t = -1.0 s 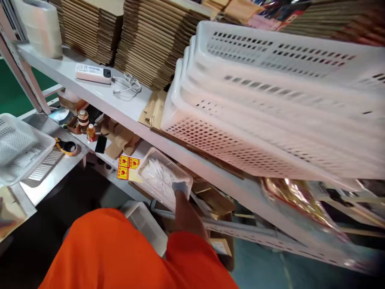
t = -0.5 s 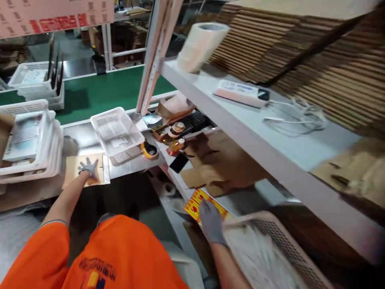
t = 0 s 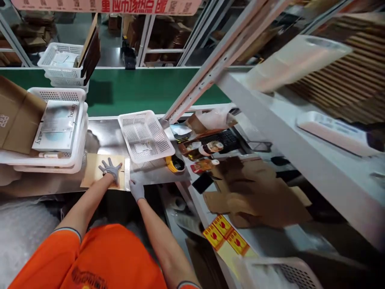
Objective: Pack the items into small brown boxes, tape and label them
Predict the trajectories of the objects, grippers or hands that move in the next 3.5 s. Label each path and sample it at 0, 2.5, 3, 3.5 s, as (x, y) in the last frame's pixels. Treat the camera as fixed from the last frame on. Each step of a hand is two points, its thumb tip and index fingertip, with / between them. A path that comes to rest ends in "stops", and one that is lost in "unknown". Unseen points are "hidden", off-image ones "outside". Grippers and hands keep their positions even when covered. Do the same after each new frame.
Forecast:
left hand: (117, 187)/(120, 164) (124, 193)/(123, 178) (117, 197)/(120, 187) (113, 201)/(114, 185)
right hand: (130, 180)/(128, 182) (147, 153)/(146, 147) (145, 151)/(149, 151) (147, 152)/(145, 152)

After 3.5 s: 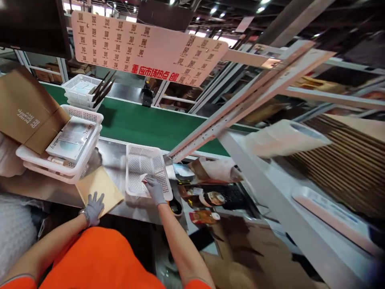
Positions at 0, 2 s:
brown padded envelope: (99, 191) (121, 193)
white shipping label: (145, 180) (155, 251)
left hand: (98, 223)/(103, 206) (157, 265)/(153, 261)
right hand: (144, 182)/(143, 181) outside/(157, 278)

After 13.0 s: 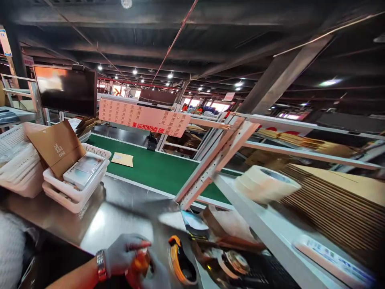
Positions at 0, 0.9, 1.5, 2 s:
small bottle of amber drink: (139, 267) (138, 265) (135, 258) (136, 255)
white bottle cap: (143, 250) (141, 247) (137, 244) (119, 221)
left hand: (146, 251)/(151, 250) (144, 253)/(148, 246) (142, 252)/(142, 242) (123, 222)/(122, 217)

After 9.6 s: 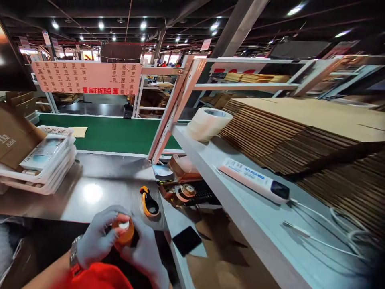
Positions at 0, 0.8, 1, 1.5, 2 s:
small bottle of amber drink: (123, 233) (138, 241) (138, 238) stops
white bottle cap: (123, 224) (138, 228) (138, 225) (134, 228) (137, 228)
left hand: (123, 226)/(128, 222) (140, 234)/(138, 213) (140, 234)/(137, 208) (141, 233)/(144, 218) (140, 229)/(141, 216)
right hand: (117, 241)/(118, 223) (134, 258)/(130, 232) (135, 254)/(132, 233) (133, 251)/(131, 229) (133, 249)/(133, 228)

